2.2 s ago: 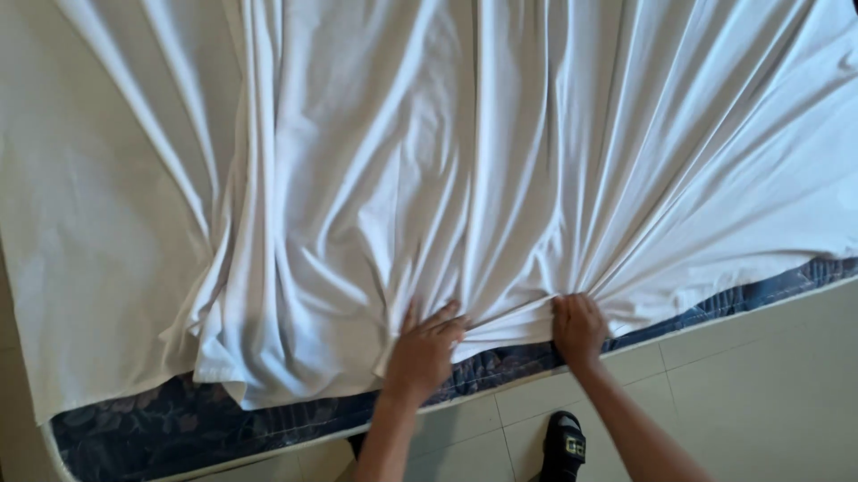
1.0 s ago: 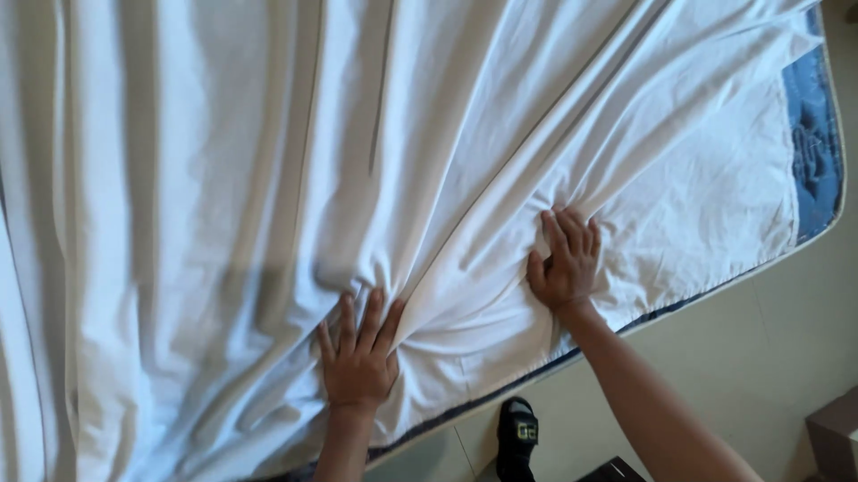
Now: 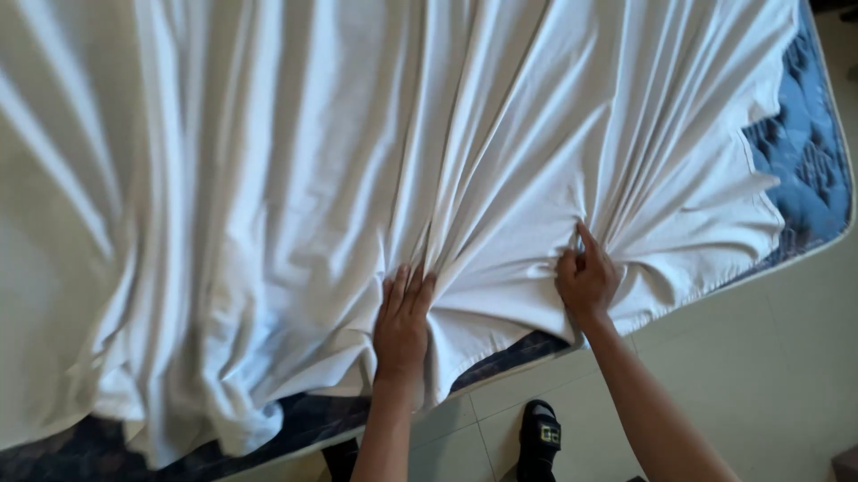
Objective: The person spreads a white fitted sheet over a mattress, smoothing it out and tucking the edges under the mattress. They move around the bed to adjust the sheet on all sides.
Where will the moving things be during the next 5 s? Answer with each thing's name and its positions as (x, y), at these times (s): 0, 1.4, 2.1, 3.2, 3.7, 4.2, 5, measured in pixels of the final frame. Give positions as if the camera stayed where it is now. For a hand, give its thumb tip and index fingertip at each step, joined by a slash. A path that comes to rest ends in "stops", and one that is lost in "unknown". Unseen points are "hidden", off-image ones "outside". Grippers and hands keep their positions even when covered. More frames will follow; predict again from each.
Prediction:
white bed sheet: (375, 187) (327, 235) (317, 226) (278, 261) (352, 233) (367, 205) (374, 146)
left hand: (410, 303)/(428, 276) (384, 374)/(307, 338) (371, 370)/(369, 331) (354, 398)/(315, 363) (441, 330)/(409, 300) (437, 327)/(408, 296) (415, 291)/(386, 263)
right hand: (572, 253)/(580, 224) (440, 323)/(442, 280) (443, 325)/(450, 275) (425, 351)/(421, 317) (510, 281)/(506, 237) (508, 284)/(504, 241) (487, 263)/(484, 222)

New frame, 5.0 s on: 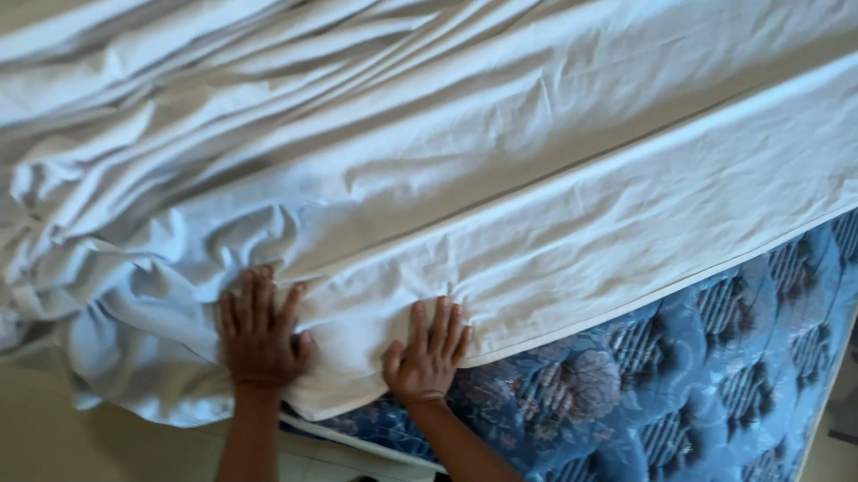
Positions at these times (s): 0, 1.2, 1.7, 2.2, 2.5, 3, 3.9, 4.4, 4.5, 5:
white bed sheet: (375, 167) (586, 170) (557, 180) (549, 200) (590, 217) (568, 249) (617, 245) (585, 255) (580, 248) (586, 229)
left hand: (303, 326)/(295, 283) (625, 351)/(618, 310) (592, 353)/(584, 339) (594, 358)/(587, 344) (588, 372)/(582, 358) (570, 431)/(558, 423) (749, 382)/(746, 336) (715, 347)/(715, 321) (710, 350)/(713, 325) (688, 442)/(699, 414)
right hand: (399, 341)/(422, 303) (655, 325)/(680, 278) (656, 352)/(654, 314) (738, 306)/(748, 265) (783, 284)/(793, 245) (762, 316)/(764, 294) (771, 335)/(774, 313) (769, 316)/(768, 303) (775, 314)/(768, 303) (759, 432)/(756, 431)

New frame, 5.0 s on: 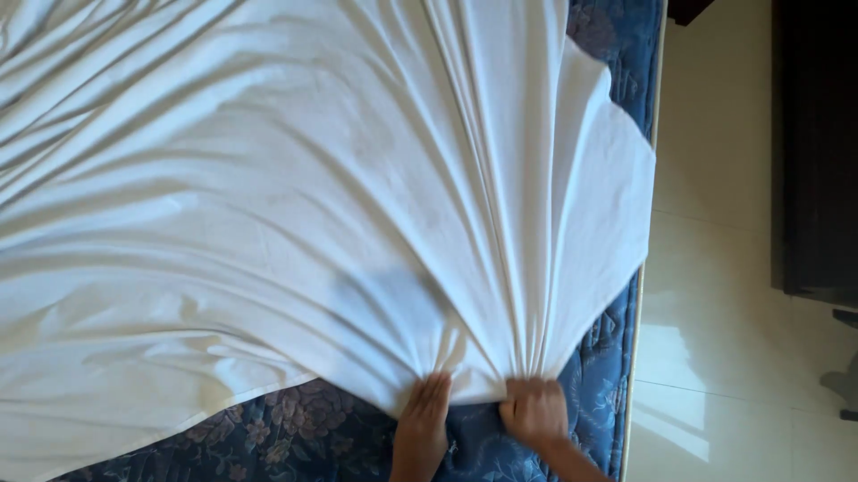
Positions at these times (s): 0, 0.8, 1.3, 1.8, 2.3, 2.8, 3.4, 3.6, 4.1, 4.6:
white bed sheet: (315, 201) (335, 250) (335, 247) (300, 214) (102, 99) stops
left hand: (435, 406)/(445, 377) (451, 390)/(428, 355) (436, 391)/(426, 352) (494, 394)/(483, 361) (387, 363)/(360, 325) outside outside outside outside outside
right hand: (509, 395)/(513, 396) (531, 332)/(538, 304) (549, 311)/(550, 312) (610, 336)/(616, 342) (575, 323)/(567, 294) (269, 389)/(240, 319) outside outside unknown

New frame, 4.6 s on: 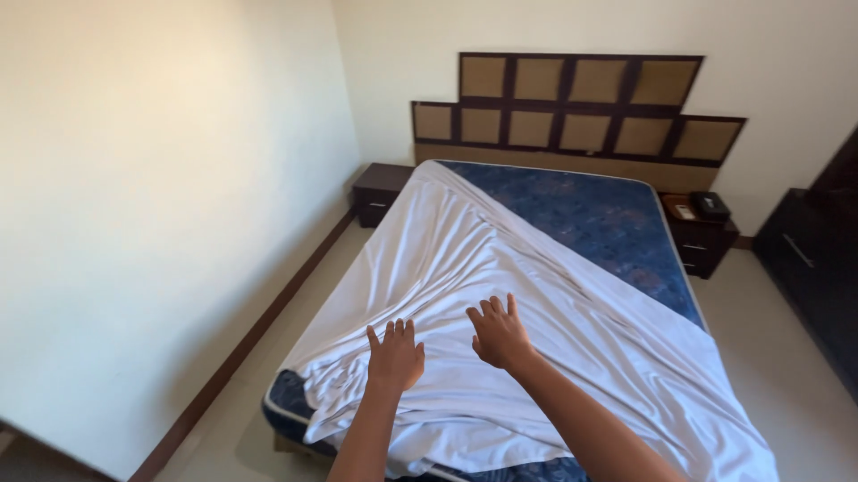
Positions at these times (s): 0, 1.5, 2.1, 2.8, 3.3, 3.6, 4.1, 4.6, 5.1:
left hand: (419, 345)/(407, 321) (304, 335)/(293, 314) (285, 318)/(279, 294) (265, 308)/(266, 285) (259, 314)/(264, 291) (260, 313)/(265, 290) (260, 306)/(266, 284) (261, 298)/(270, 276) (277, 294)/(287, 272)
right hand: (477, 340)/(473, 308) (366, 323)/(367, 300) (330, 308)/(329, 285) (296, 299)/(305, 284) (288, 307)/(296, 293) (279, 310)/(287, 295) (280, 309)/(289, 299) (280, 306)/(294, 294) (301, 295)/(311, 284)

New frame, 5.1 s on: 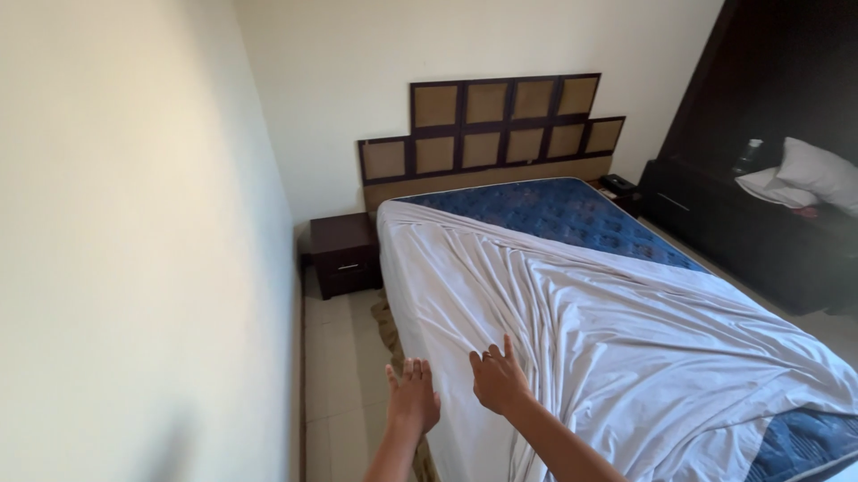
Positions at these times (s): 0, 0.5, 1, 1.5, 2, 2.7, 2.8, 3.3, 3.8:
left hand: (434, 395)/(421, 361) (443, 356)/(436, 327) (437, 334)/(439, 309) (438, 330)/(438, 304) (442, 319)/(444, 295) (409, 271)/(415, 253) (410, 268)/(416, 250) (428, 249)/(433, 237) (439, 233)/(445, 224)
right hand: (481, 377)/(479, 358) (496, 357)/(496, 342) (499, 348)/(501, 325) (502, 354)/(506, 331) (492, 335)/(493, 309) (450, 287)/(457, 266) (450, 285)/(457, 265) (462, 266)/(470, 249) (472, 250)/(481, 234)

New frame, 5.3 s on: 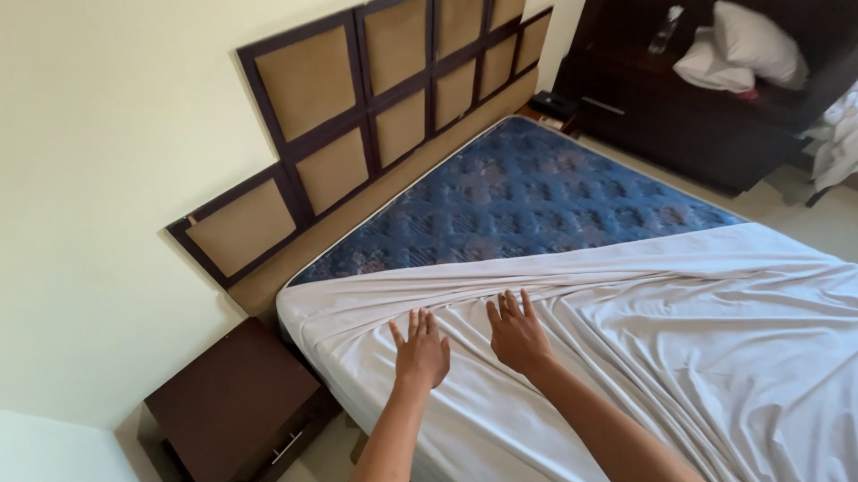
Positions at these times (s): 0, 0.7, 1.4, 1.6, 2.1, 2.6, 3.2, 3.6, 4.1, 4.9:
white bed sheet: (617, 348) (617, 348) (472, 349) (480, 345) (510, 338) (539, 346) (688, 346) stops
left hand: (444, 338)/(427, 311) (382, 370)/(367, 351) (377, 367)/(369, 349) (379, 355)/(378, 344) (481, 342)/(471, 318) (419, 377)/(409, 360) (453, 269)/(444, 239) (497, 213)/(471, 170) (642, 252)/(611, 201) (724, 354)/(675, 298)
right hand: (498, 332)/(493, 300) (424, 361)/(422, 339) (408, 370)/(396, 353) (416, 367)/(405, 351) (528, 323)/(535, 315) (432, 405)/(437, 381) (507, 292)/(507, 265) (627, 247)/(627, 210) (698, 271)/(735, 224) (798, 381)/(809, 328)

